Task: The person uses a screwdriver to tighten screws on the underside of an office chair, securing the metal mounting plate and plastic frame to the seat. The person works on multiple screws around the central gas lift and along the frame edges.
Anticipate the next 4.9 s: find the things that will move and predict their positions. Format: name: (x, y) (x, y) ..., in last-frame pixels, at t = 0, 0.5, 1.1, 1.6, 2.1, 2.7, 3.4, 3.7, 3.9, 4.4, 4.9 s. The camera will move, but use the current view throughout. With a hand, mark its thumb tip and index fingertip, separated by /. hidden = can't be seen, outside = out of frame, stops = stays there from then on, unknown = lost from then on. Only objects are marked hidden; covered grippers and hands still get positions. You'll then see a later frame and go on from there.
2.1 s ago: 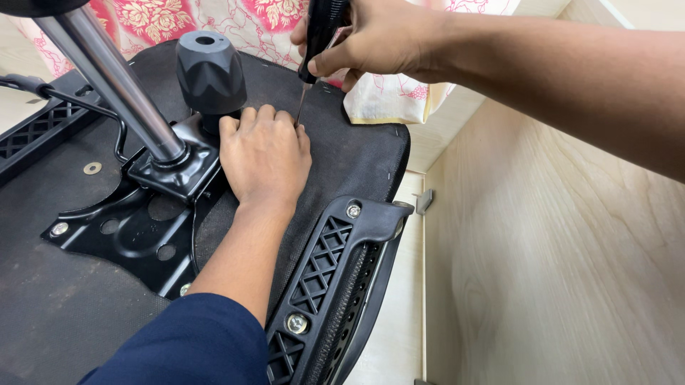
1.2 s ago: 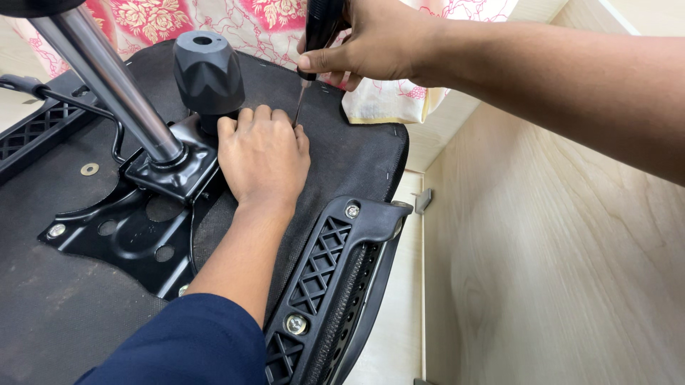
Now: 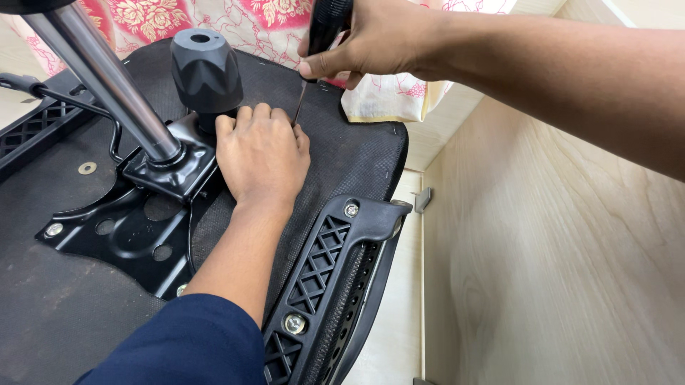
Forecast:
right hand: (304, 73)/(312, 49) (299, 69)/(323, 49) (308, 66)/(310, 57) (301, 64)/(313, 56) (301, 59)/(319, 64) (305, 80)/(309, 66) (304, 79)/(316, 61) (305, 82)/(320, 67) (323, 93)/(305, 70) (317, 86)/(307, 67) (310, 70)/(325, 46)

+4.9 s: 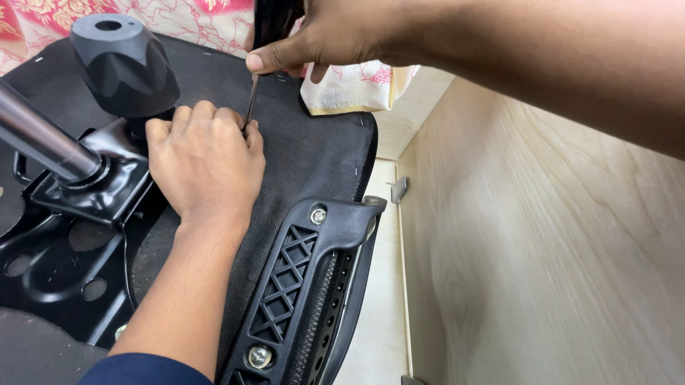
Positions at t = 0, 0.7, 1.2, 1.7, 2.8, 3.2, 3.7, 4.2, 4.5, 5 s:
black-handled screwdriver: (268, 34) (270, 34) (266, 33) (269, 31) (259, 32) (262, 38) (274, 41) (254, 44) (257, 42) (272, 38)
right hand: (256, 66)/(274, 36) (253, 57)/(288, 58) (252, 57)/(278, 61) (255, 79)/(249, 54) (254, 72)/(242, 50) (253, 75)/(244, 58) (269, 73)/(255, 56) (259, 78)/(237, 56) (254, 72)/(245, 53) (248, 73)/(271, 61)

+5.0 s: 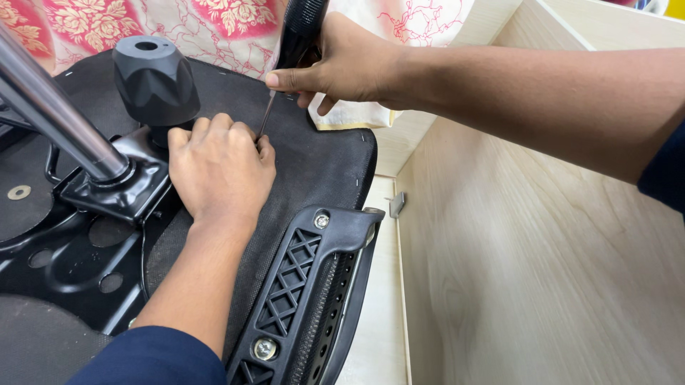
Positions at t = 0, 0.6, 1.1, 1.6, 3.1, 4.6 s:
black-handled screwdriver: (289, 56) (289, 54) (294, 66) (284, 58) (376, 242) (415, 212)
black office chair seat with armrests: (108, 232) (108, 232) (108, 232) (82, 238) (76, 275) (96, 261)
left hand: (264, 139)/(244, 146) (262, 136)/(242, 145) (264, 137)/(245, 146) (371, 203)/(266, 160) (332, 348)/(284, 251) (351, 285)/(334, 237)
right hand: (267, 85)/(286, 76) (267, 84)/(287, 78) (279, 103)/(271, 85) (258, 93)/(267, 81) (329, 254)/(360, 249) (402, 227)/(388, 194)

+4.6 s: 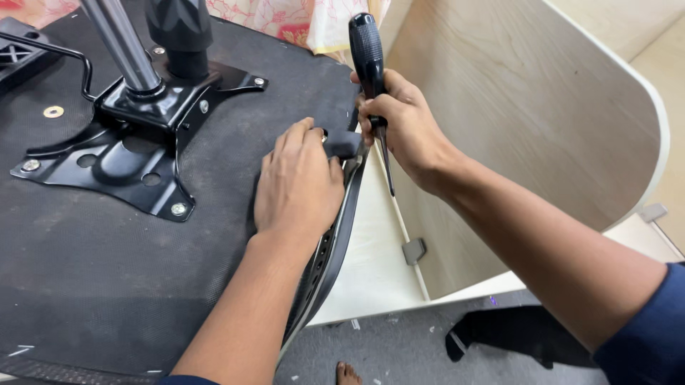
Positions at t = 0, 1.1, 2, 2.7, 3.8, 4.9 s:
black-handled screwdriver: (374, 91) (382, 68) (356, 43) (367, 47) (369, 49) (346, 50)
left hand: (335, 161)/(316, 131) (319, 145)/(309, 143) (327, 139)/(318, 130) (315, 133)/(316, 128) (317, 135)/(319, 131) (325, 135)/(313, 139)
right hand: (366, 103)/(352, 82) (380, 91)/(370, 66) (347, 60)/(338, 37) (363, 60)/(344, 46) (365, 65)/(347, 45) (338, 70)/(329, 47)

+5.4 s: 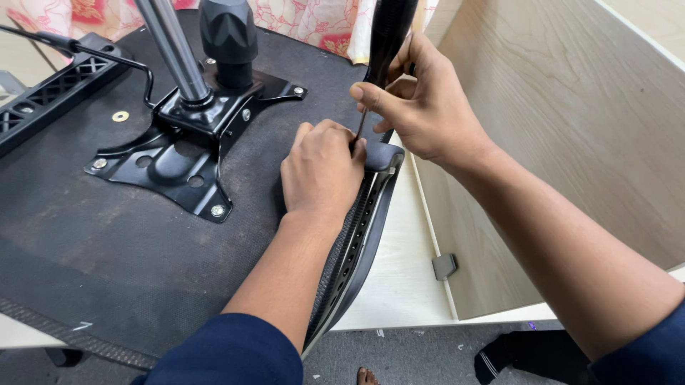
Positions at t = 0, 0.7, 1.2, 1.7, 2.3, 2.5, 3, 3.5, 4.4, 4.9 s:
black-handled screwdriver: (378, 66) (374, 60) (393, 66) (391, 70) (385, 76) (378, 80) (381, 75) (373, 73) (364, 68) (394, 69)
left hand: (363, 144)/(353, 147) (358, 146)/(348, 154) (361, 144)/(351, 154) (363, 143)/(352, 148) (360, 145)/(350, 151) (359, 146)/(348, 152) (357, 146)/(346, 148) (367, 136)/(345, 140) (374, 165)/(340, 137) (350, 208)/(327, 132)
right hand: (357, 92)/(387, 72) (352, 75)/(357, 65) (374, 78)/(372, 70) (369, 83)/(372, 79) (366, 97)/(363, 72) (366, 104)/(359, 83) (360, 92)/(363, 74) (356, 85)/(357, 72) (359, 80)/(352, 67) (385, 72)/(380, 61)

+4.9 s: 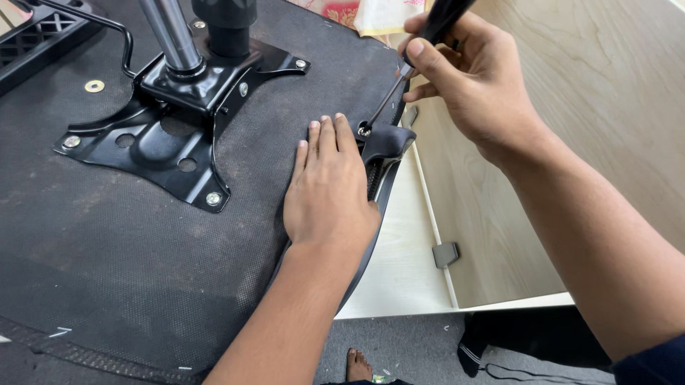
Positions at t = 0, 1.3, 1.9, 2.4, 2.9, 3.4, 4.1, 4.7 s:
black-handled screwdriver: (424, 41) (377, 194) (384, 192) (401, 181) (419, 121) (408, 117) (408, 110) (397, 113)
black office chair seat with armrests: (177, 127) (151, 137) (143, 149) (122, 142) (123, 136) stops
left hand: (358, 199)/(337, 111) (350, 241)/(316, 159) (337, 243)/(323, 174) (338, 232)/(315, 162) (298, 235)/(307, 205) (308, 220)/(315, 207) (305, 214)/(311, 209) (312, 221)/(314, 194)
right hand: (413, 44)/(407, 30) (336, 179)/(332, 181) (334, 185)/(337, 188) (395, 153)/(381, 172) (411, 109)/(389, 121) (383, 122)/(370, 118) (382, 113)/(365, 112) (373, 112)/(356, 114)

